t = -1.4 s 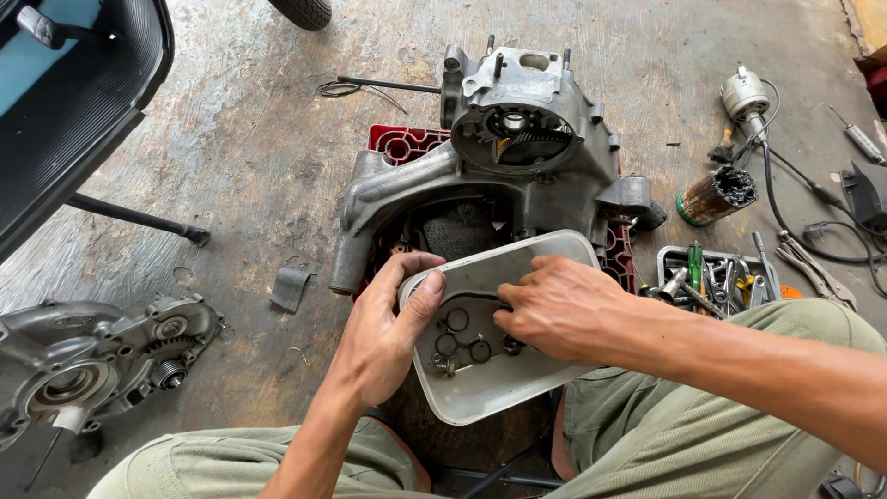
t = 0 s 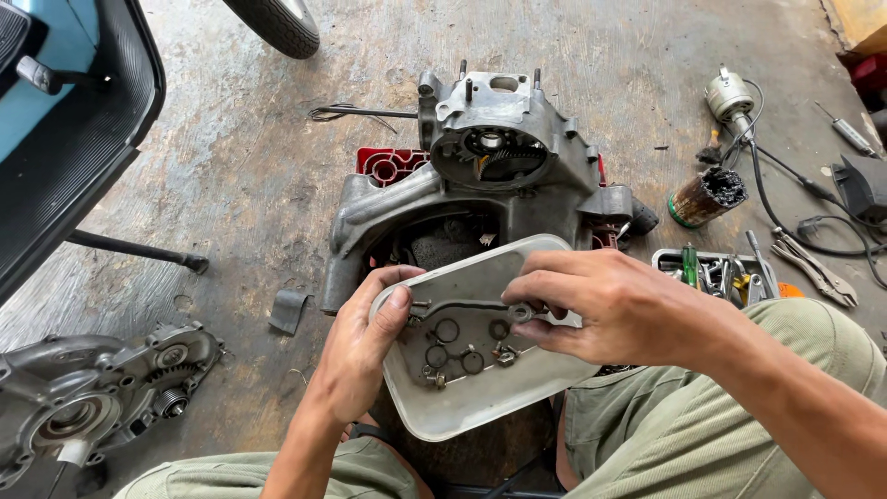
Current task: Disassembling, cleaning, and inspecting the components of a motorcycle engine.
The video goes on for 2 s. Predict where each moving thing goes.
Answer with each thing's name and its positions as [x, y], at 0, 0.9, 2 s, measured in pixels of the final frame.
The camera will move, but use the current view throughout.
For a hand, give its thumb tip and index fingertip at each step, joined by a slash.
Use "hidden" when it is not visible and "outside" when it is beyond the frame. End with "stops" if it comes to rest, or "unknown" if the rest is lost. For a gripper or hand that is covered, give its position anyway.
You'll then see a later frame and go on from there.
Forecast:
white plastic tray of small parts: [485, 337] [494, 352] [498, 354]
small grey metal piece with a hole: [524, 313] [568, 294] [587, 326]
right hand: [513, 331]/[508, 301] [561, 325]/[559, 272] [575, 349]/[594, 310]

